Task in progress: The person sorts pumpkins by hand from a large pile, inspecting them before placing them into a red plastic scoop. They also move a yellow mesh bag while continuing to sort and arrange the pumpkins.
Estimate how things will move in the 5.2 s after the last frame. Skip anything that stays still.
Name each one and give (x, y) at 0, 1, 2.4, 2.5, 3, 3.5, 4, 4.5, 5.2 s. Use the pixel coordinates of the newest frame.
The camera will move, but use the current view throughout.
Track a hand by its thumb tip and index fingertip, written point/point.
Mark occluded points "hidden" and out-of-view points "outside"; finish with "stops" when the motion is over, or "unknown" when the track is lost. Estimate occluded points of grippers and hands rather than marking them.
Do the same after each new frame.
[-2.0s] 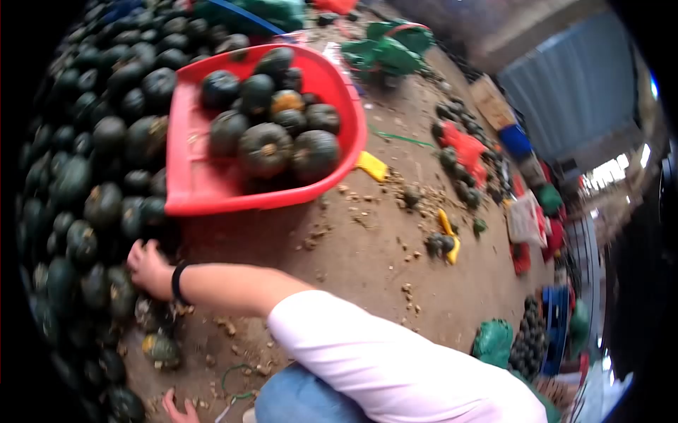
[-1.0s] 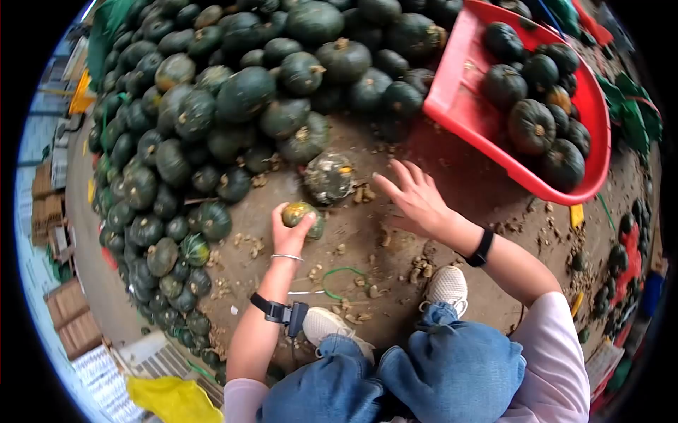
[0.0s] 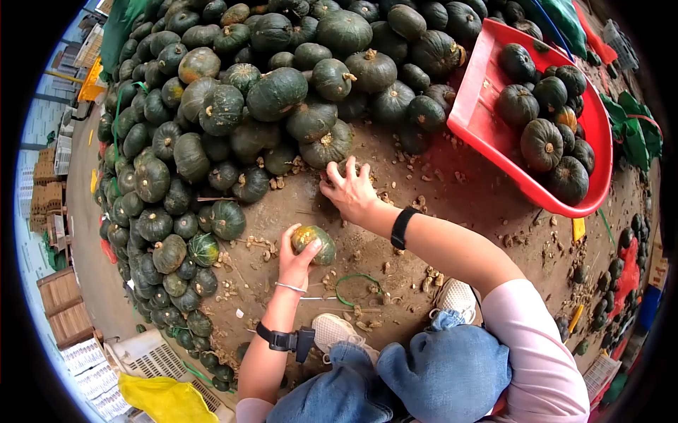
small green and yellow pumpkin: (312, 244) (296, 250) (369, 244) (377, 241) hidden hidden hidden hidden hidden
rotten moldy pumpkin: (339, 177) (441, 229) hidden hidden hidden hidden hidden hidden hidden
left hand: (315, 242)/(300, 225) (293, 249)/(280, 232) (354, 240)/(350, 230) (356, 243)/(357, 235) (293, 228)/(283, 217) (290, 259)/(272, 240) (309, 263)/(294, 245) (228, 337)/(212, 337) (187, 414)/(186, 414)
right hand: (339, 200)/(327, 184) (447, 248)/(443, 212) (376, 273)/(380, 226) (383, 254)/(386, 221) (580, 273)/(577, 272) (376, 243)/(376, 199) (383, 215)/(347, 240) (350, 184)/(340, 193) (147, 318)/(154, 302)

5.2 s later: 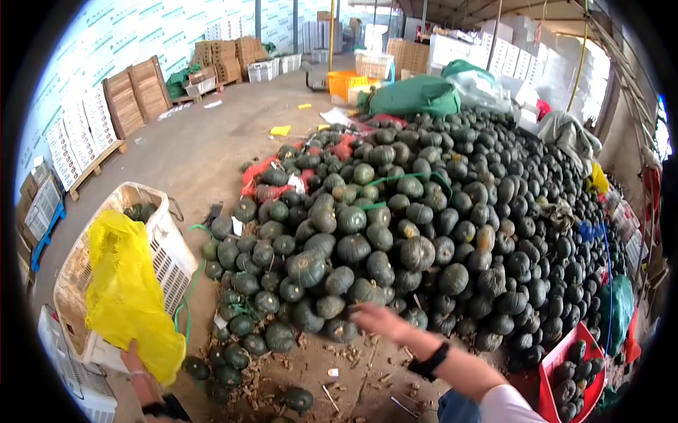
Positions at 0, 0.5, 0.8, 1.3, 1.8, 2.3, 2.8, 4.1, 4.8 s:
yellow mesh bag: (129, 296) (160, 320) (169, 332) (103, 306) (105, 332) stops
small dark green pumpkin: (299, 399) (299, 399) (299, 399) (299, 399) (299, 399) (309, 392) (320, 384) (324, 410) (334, 390)
small round green pumpkin: hidden hidden hidden (236, 357) (236, 357) (245, 384) (276, 400) outside hidden
small green pumpkin with yellowish patch: hidden hidden hidden (236, 356) (236, 356) (236, 356) (236, 356) (236, 356) (246, 372)
left hand: (137, 337)/(130, 332) (271, 363)/(260, 356) (253, 370)/(248, 363) unknown
right hand: (353, 317)/(352, 311) (276, 365)/(267, 361) (273, 396)/(272, 391) (347, 397)/(341, 381) (376, 394)/(374, 380) (306, 406)/(287, 393) (330, 371)/(298, 378) (317, 402)/(307, 400) (337, 379)/(310, 383)

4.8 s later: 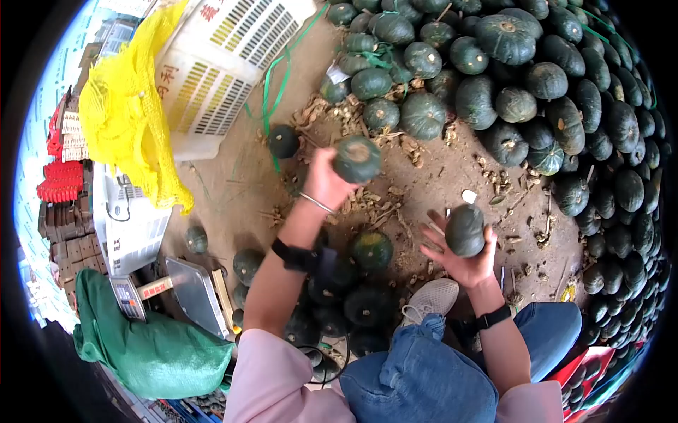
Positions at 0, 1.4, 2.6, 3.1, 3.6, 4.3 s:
small dark green pumpkin: (465, 229) (610, 262) (574, 381) stops
small green pumpkin with yellowish patch: (357, 159) (590, 265) (566, 417) stops
small blue-green pumpkin: (381, 114) (424, 134) hidden hidden hidden hidden
wide dark green pumpkin: hidden hidden (639, 285) (634, 297) (577, 376) (577, 376)
small green pumpkin with tan stem: hidden hidden (592, 328) (594, 325) (579, 361) (579, 361)
large flat dark green pumpkin: hidden hidden (620, 306) (620, 306) (619, 300) (581, 385)
round dark green pumpkin: hidden hidden (633, 338) (633, 338) (633, 338) (620, 296)
left hand: (332, 145)/(361, 141) (398, 103)/(436, 114) (627, 283)/(643, 274) (628, 307)/(642, 292) (615, 304)/(619, 315) (615, 290)/(626, 286)
right hand: (495, 226)/(448, 209) (639, 269)/(610, 236) (604, 349)/(612, 344) (606, 354)/(612, 347) (574, 412)/(579, 410) (585, 402)/(586, 397)

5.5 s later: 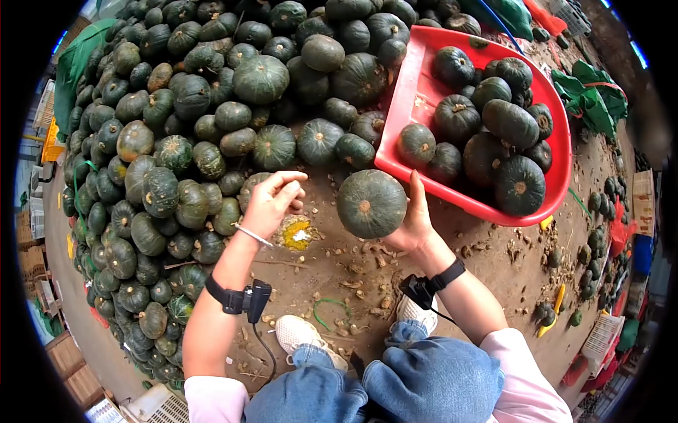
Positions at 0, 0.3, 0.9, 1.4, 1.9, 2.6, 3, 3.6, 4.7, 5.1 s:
round dark green pumpkin: (372, 203) (377, 219) (477, 121) (442, 82) stops
dark green pumpkin with yellow spot: (320, 142) (320, 142) (324, 139) (334, 175) (349, 248) (369, 246) (566, 147) (542, 147) stops
green pumpkin with pale stripes: (273, 147) (273, 147) (273, 147) (273, 147) (273, 147) (273, 147) (273, 147) (288, 150) (338, 243) (357, 254)
left hand: (296, 184)/(304, 178) (303, 189)/(308, 182) (320, 166)/(317, 132) (331, 195)/(324, 150) (332, 218)/(344, 225) (357, 248)/(353, 221) (283, 168)/(274, 140) (294, 168)/(297, 128) (328, 212)/(332, 216) (361, 261)/(352, 221)
right hand: (409, 171)/(363, 174) (402, 179)/(366, 176) (458, 134)/(476, 88) (421, 182)/(418, 157) (362, 264)/(356, 216) (399, 220)/(362, 230) (563, 159)/(583, 125) (439, 235)/(437, 218) (367, 229)/(344, 233) (365, 219)/(355, 224)

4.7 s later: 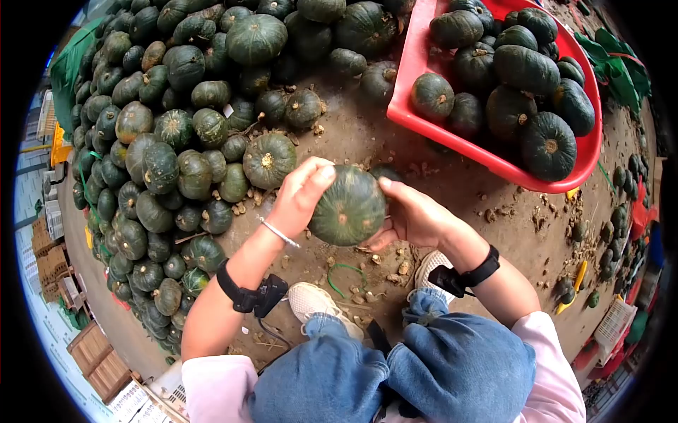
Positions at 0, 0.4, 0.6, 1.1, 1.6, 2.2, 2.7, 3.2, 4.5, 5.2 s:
dark green pumpkin with yellow spot: (571, 107) (571, 107) (571, 107) (591, 103) (457, 175) (279, 323) hidden hidden hidden hidden
green pumpkin with pale stripes: (345, 205) (368, 217) (382, 236) (323, 216) (305, 197) (250, 312) hidden hidden hidden hidden
ribbed dark green pumpkin: hidden hidden hidden hidden hidden hidden (194, 314) (191, 310) (252, 285) (249, 285)
left hand: (331, 171)/(338, 174) (372, 226)/(362, 180) (383, 261)/(379, 196) (297, 194)/(315, 177) (261, 172)/(308, 162) (230, 282)/(263, 289) (344, 404)/(332, 399) (211, 303)/(197, 317) (264, 285)/(263, 254) (267, 281)/(273, 253)
right hand: (377, 188)/(353, 194) (376, 177)/(366, 183) (437, 172)/(433, 161) (627, 113)/(600, 86) (485, 184)/(481, 127) (318, 290)/(303, 270) (332, 257)/(327, 248) (320, 259)/(314, 248) (282, 247)/(293, 250) (275, 279)/(278, 238)

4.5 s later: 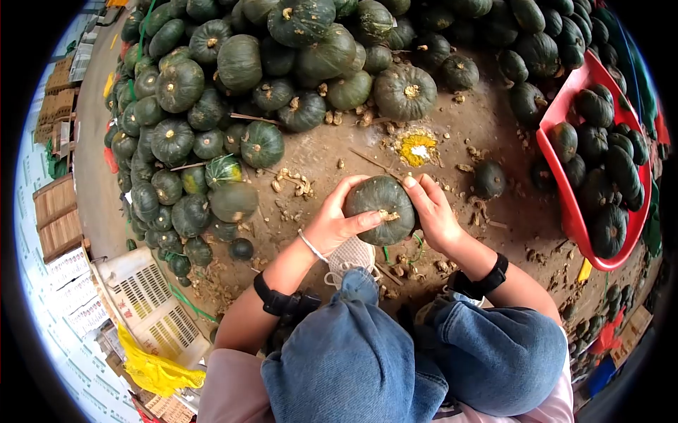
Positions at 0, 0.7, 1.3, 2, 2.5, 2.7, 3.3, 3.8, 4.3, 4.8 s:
ribbed dark green pumpkin: (379, 209) (386, 209) (378, 199) (433, 204) hidden hidden hidden hidden hidden hidden
olive green pumpkin with orange blush: (233, 201) (233, 201) (233, 201) (233, 201) (233, 201) (233, 201) (374, 207) (629, 162) (591, 165) (591, 165)
round green pumpkin with pale stem: (262, 144) (262, 144) (262, 144) (262, 144) (262, 144) (262, 144) (262, 144) (275, 131) (472, 200) (592, 176)
speckled dark green pumpkin: (301, 18) (301, 18) (301, 18) (301, 18) (301, 18) (301, 18) (301, 18) (301, 18) (301, 18) (410, 61)
left hand: (380, 216)/(374, 179) (386, 213)/(387, 185) (398, 221)/(377, 180) (432, 205)/(424, 169) (294, 312)/(295, 296) (295, 311)/(289, 291) (328, 214)/(332, 182) (289, 138)/(262, 117) (427, 197)/(435, 120) (422, 94)/(403, 17)
right hand: (404, 184)/(402, 193) (391, 215)/(403, 172) (399, 199)/(399, 171) (453, 168)/(405, 184) (403, 214)/(399, 209) (396, 222)/(393, 216) (391, 209)/(378, 183) (617, 181)/(640, 154) (509, 168)/(468, 141) (629, 205)/(612, 171)

